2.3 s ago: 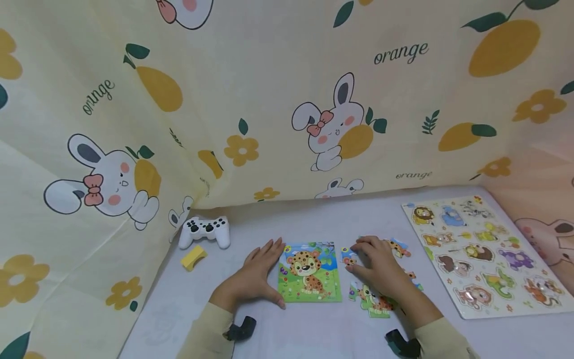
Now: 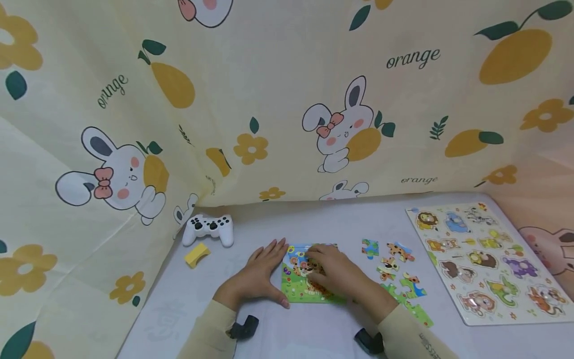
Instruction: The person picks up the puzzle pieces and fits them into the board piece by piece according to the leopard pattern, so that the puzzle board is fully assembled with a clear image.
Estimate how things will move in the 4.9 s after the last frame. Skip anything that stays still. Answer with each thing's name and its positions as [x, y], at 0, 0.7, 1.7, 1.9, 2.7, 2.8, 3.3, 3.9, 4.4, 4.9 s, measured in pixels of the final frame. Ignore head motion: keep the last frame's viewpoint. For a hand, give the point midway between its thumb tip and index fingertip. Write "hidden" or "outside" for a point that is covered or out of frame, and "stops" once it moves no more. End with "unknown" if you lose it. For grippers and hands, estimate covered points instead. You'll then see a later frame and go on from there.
puzzle piece with leopard forehead: [400, 252] [400, 252] [400, 252] [400, 252] [400, 252] [400, 252] [398, 249] [387, 249] [357, 252] [328, 259]
right hand: [310, 267] [299, 271] [356, 233] [385, 224] [396, 235] [395, 239] [399, 246] [391, 238] [365, 244] [339, 253]

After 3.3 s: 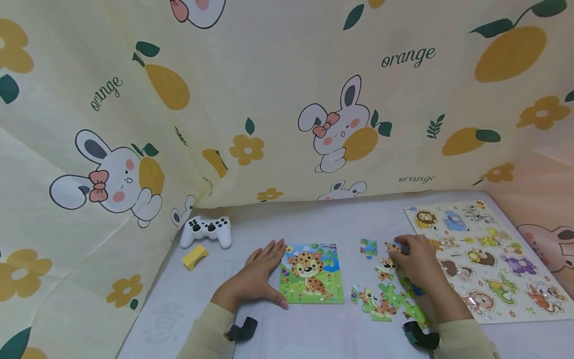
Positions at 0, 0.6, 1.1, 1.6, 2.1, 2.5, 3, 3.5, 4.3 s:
puzzle piece with leopard forehead: [396, 248] [386, 248] [356, 252] [326, 260] [309, 256] stops
right hand: [397, 245] [389, 238] [364, 244] [337, 253] [321, 250] [320, 249] [307, 270] [309, 274] [329, 240]

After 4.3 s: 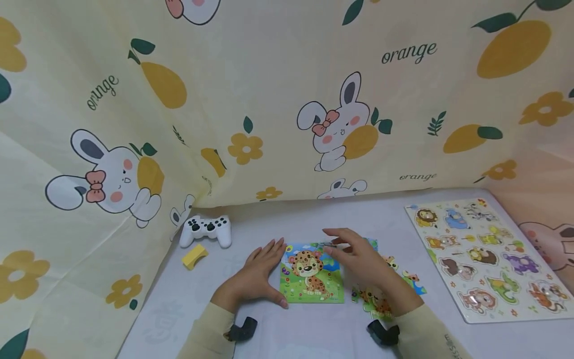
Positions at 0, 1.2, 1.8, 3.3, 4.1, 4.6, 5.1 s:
puzzle piece with blue sky and tree: [372, 244] [372, 244] [370, 249] [337, 249] [327, 254] [328, 250] [328, 249]
right hand: [329, 240] [373, 238] [368, 248] [347, 240] [333, 251] [327, 269] [325, 267]

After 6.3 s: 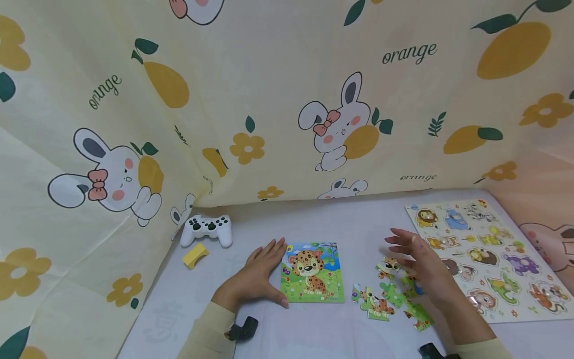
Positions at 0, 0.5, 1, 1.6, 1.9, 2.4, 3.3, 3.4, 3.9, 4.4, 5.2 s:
puzzle piece with leopard face: [387, 267] [387, 267] [389, 265] [386, 253] [380, 251] [354, 269] [310, 266] stops
right hand: [404, 234] [390, 253] [385, 266] [385, 253] [381, 247] [358, 261] [319, 257] [320, 258] [316, 280] [316, 282] [325, 260]

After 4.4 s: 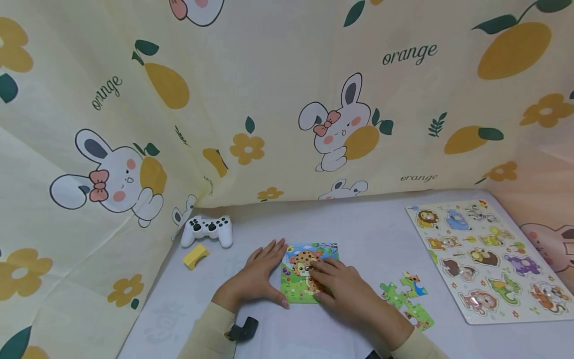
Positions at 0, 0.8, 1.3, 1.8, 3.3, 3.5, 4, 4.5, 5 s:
puzzle piece with purple butterfly: [362, 294] [362, 294] [362, 294] [360, 294] [350, 272] [336, 271] [303, 272] [295, 271] [290, 272]
right hand: [316, 283] [325, 260] [365, 246] [362, 274] [356, 267] [347, 268] [318, 270] [305, 266] [301, 287]

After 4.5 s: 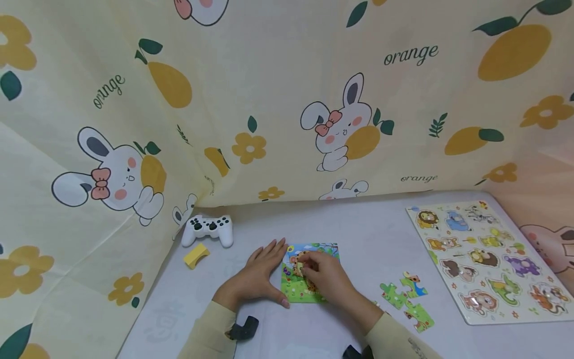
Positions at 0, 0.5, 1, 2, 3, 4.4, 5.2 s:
puzzle piece with leopard paws: [379, 313] [379, 313] [379, 313] [379, 313] [376, 315] [375, 271] [339, 281]
right hand: [306, 266] [302, 286] [301, 289] [337, 255] [370, 293] [373, 266] [348, 275]

